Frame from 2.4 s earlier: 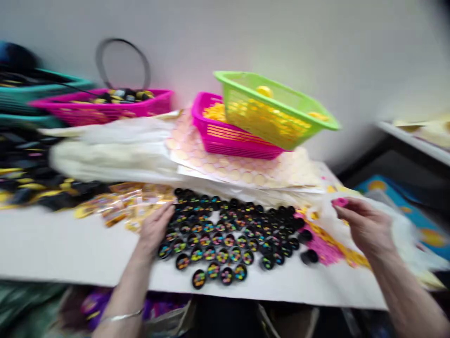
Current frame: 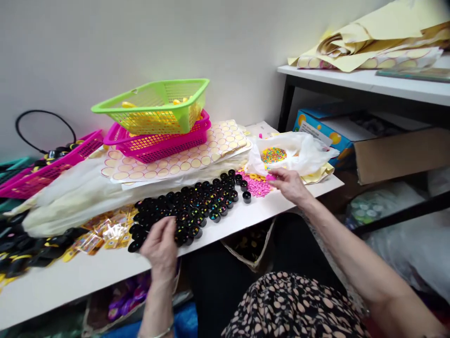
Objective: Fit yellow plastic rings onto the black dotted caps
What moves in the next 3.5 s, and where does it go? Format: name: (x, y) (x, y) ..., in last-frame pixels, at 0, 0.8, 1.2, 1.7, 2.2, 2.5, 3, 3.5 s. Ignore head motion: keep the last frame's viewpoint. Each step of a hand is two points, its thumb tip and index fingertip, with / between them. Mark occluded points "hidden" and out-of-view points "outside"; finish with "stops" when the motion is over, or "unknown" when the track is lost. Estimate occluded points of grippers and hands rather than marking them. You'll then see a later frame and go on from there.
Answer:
small pink scoop: (270, 177) (264, 163) (265, 158) (267, 158) (268, 157) (254, 189) (262, 174) (269, 161)
left hand: (174, 223)/(172, 217) (254, 201)/(245, 200) (252, 198)/(244, 197) (251, 198)/(244, 196) (252, 197)/(247, 198) (253, 200)/(250, 204) (251, 201)/(250, 204) (249, 203)/(249, 206)
right hand: (269, 181)/(268, 175) (268, 162)/(265, 162) (267, 161)/(265, 159) (268, 160)/(266, 161) (268, 161)/(268, 157) (256, 193)/(253, 192) (252, 197)/(251, 201) (268, 163)/(268, 160)

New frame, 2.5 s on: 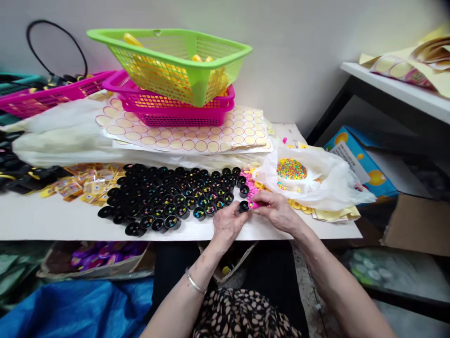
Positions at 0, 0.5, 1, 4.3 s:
small pink scoop: (255, 205) (271, 190) (285, 176) hidden
white plastic bag of colored beads: (308, 178) (308, 178) (308, 178) (316, 160)
left hand: (248, 213)/(243, 215) (245, 213)/(243, 215) (243, 214)/(241, 217) (324, 148)/(328, 138)
right hand: (255, 209)/(252, 208) (248, 210)/(246, 213) (284, 178)/(284, 174) (323, 148)/(319, 146)

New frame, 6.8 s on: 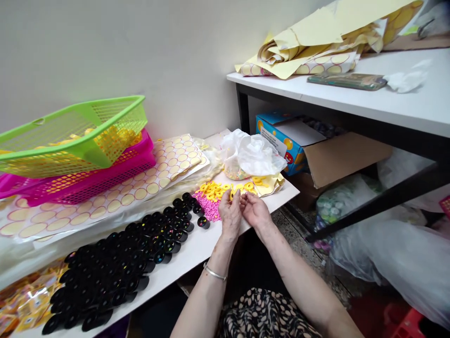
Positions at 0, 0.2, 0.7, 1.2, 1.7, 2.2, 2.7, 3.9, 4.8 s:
black cap with colored beads: (203, 223) (203, 223) (203, 223) (201, 225) (201, 226) (206, 227) (205, 230) stops
left hand: (241, 193)/(240, 194) (245, 211)/(241, 211) (211, 240)/(212, 238) (203, 236)/(204, 233) (204, 235)/(204, 230) (211, 228)/(208, 222) (209, 234)/(209, 226) (211, 232)/(209, 229) (214, 235)/(210, 228)
right hand: (246, 194)/(248, 195) (252, 196)/(255, 197) (225, 226)/(226, 234) (221, 234)/(226, 240) (221, 238)/(223, 239) (211, 228)/(211, 230) (204, 229)/(204, 232) (224, 188)/(224, 186) (238, 218)/(234, 215)

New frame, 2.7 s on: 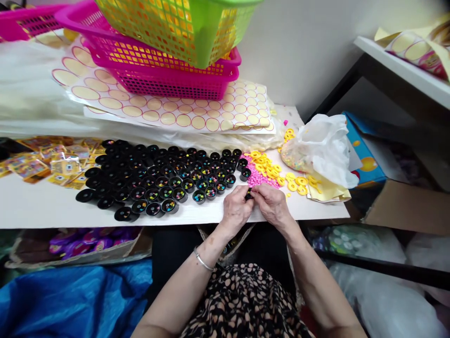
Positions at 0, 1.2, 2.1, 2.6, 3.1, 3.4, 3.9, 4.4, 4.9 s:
black cap with colored beads: (249, 193) (249, 194) (251, 196) (252, 199) (248, 202) (253, 202) (254, 201) (257, 201) (260, 202)
yellow plastic ring: (283, 197) (283, 197) (279, 194) (273, 195) (253, 197) (256, 197) (255, 197) (258, 197) (259, 199)
left hand: (251, 199)/(254, 192) (254, 199)/(254, 195) (257, 203)/(256, 195) (258, 206)/(257, 199) (246, 207)/(253, 197) (249, 197)/(252, 198) (254, 196)/(257, 198) (259, 194)/(260, 194) (262, 193)/(260, 195)
right hand: (254, 193)/(250, 195) (288, 166)/(285, 163) (286, 202)/(282, 197) (272, 201)/(274, 195) (254, 204)/(257, 200) (256, 203)/(258, 198) (256, 203)/(255, 199) (260, 202)/(261, 192) (263, 193)/(260, 197)

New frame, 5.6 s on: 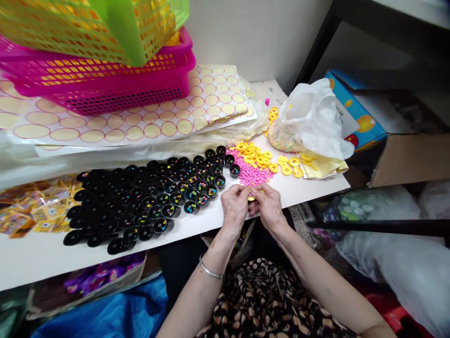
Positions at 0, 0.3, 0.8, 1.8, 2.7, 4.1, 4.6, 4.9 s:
black cap with colored beads: (251, 201) (248, 202) (249, 199) (258, 257) (257, 265) hidden hidden hidden
yellow plastic ring: (251, 198) (248, 198) (251, 195) (258, 255) (257, 262) hidden hidden hidden
black cap with colored beads: (191, 207) (191, 207) (191, 207) (191, 207) (191, 207) (191, 207) (208, 214) (217, 208)
left hand: (251, 189)/(250, 195) (250, 187)/(251, 190) (260, 205)/(253, 191) (265, 261)/(264, 254) (265, 270)/(266, 266) (192, 225)/(181, 213) (211, 220)/(203, 211) (222, 213)/(216, 205)
right hand: (251, 190)/(253, 195) (249, 189)/(251, 194) (264, 195)/(262, 196) (261, 279)/(245, 243) (261, 286)/(244, 258) (227, 259)/(230, 250) (272, 190)/(266, 189) (269, 186)/(265, 184)

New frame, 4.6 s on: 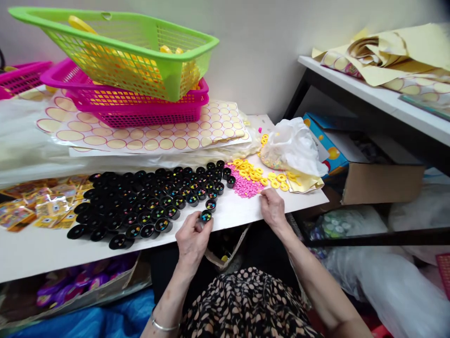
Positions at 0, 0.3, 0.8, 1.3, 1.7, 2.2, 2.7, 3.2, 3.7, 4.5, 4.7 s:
black cap with colored beads: (206, 216) (215, 210) (218, 207) (219, 209) (219, 209) (220, 211) (220, 212) (218, 213) (218, 211) (214, 208) (214, 207)
left hand: (209, 219)/(202, 212) (219, 214)/(214, 207) (222, 212)/(216, 204) (223, 213)/(218, 206) (223, 214)/(218, 206) (223, 216)/(219, 209) (223, 218)/(220, 212) (221, 219)/(220, 210) (220, 217)/(219, 209) (219, 212)/(212, 201) (216, 214)/(208, 203)
right hand: (263, 197)/(258, 196) (261, 194)/(257, 192) (252, 199)/(250, 201) (248, 197)/(247, 198) (250, 196)/(247, 198) (250, 199)/(249, 202) (230, 208)/(228, 211) (222, 211)/(222, 215) (223, 210)/(220, 212) (250, 176)/(249, 180) (247, 182)/(249, 189)

